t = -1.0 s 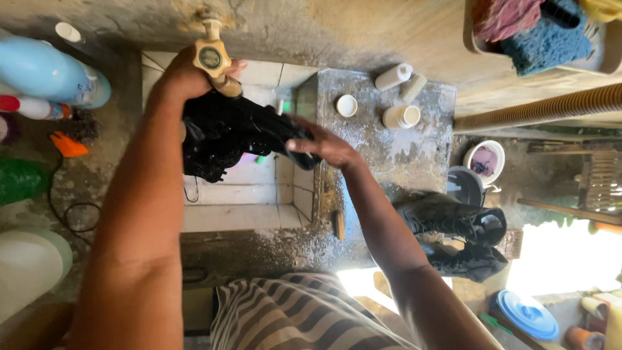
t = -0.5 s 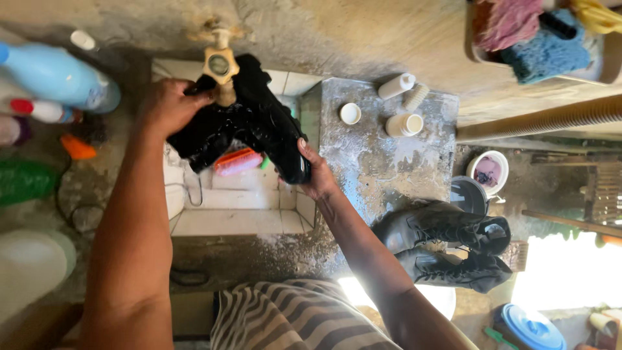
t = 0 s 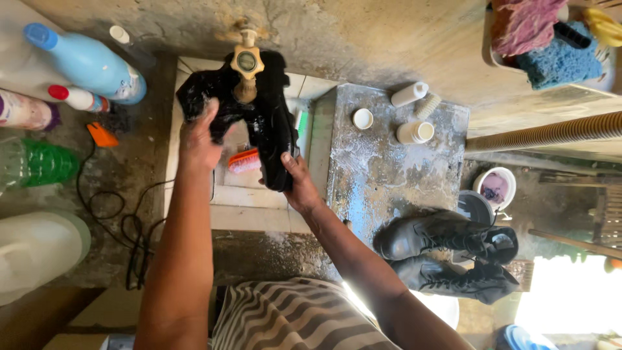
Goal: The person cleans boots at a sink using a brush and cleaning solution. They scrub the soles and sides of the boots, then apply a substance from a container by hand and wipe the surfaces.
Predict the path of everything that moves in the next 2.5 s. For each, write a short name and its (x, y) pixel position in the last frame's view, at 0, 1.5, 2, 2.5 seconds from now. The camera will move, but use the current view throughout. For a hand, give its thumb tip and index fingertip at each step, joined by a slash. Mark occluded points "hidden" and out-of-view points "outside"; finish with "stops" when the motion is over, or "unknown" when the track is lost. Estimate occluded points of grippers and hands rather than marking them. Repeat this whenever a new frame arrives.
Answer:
wet black boot: (255, 115) (278, 132) (344, 187) (326, 194)
cream plastic tap handle: (247, 62) (259, 56) hidden hidden
left hand: (198, 98)/(201, 89) (272, 61)/(264, 41) unknown
right hand: (290, 150)/(277, 142) (315, 185)/(321, 151) (369, 259)/(390, 194) (355, 253)/(378, 204)

